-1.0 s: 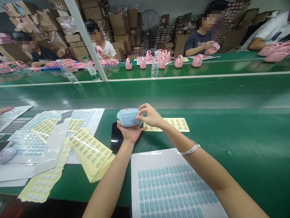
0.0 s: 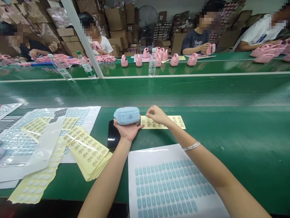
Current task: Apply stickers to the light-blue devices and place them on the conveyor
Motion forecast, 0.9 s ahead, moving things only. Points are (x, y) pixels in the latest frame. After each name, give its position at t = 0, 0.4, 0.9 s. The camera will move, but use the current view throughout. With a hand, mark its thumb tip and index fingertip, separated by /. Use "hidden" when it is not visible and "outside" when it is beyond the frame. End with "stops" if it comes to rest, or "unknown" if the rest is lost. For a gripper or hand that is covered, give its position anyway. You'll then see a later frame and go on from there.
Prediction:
left hand: (114, 118)/(129, 110) (115, 118)/(129, 111) (120, 120)/(131, 115)
right hand: (145, 115)/(146, 117) (144, 119)/(144, 117) (120, 109)/(121, 104)

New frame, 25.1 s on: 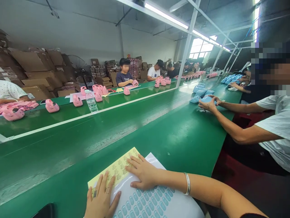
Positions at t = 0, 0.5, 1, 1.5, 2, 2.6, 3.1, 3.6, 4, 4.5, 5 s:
yellow sticker sheet: (116, 170) (116, 176) (113, 178) (113, 177) (114, 180) (110, 173) (107, 165) (106, 170) stops
left hand: (116, 190)/(114, 176) (116, 196)/(113, 179) (115, 199)/(109, 180) (113, 199)/(110, 180) (114, 200)/(111, 181) (110, 193)/(106, 176) (108, 187)/(104, 172) (106, 189)/(103, 177) (106, 190)/(103, 177) stops
right hand: (131, 186)/(125, 166) (131, 193)/(125, 172) (129, 196)/(123, 175) (128, 194)/(123, 175) (129, 195)/(124, 176) (124, 189)/(119, 168) (119, 184)/(115, 161) (120, 185)/(116, 165) (121, 185)/(118, 166) stops

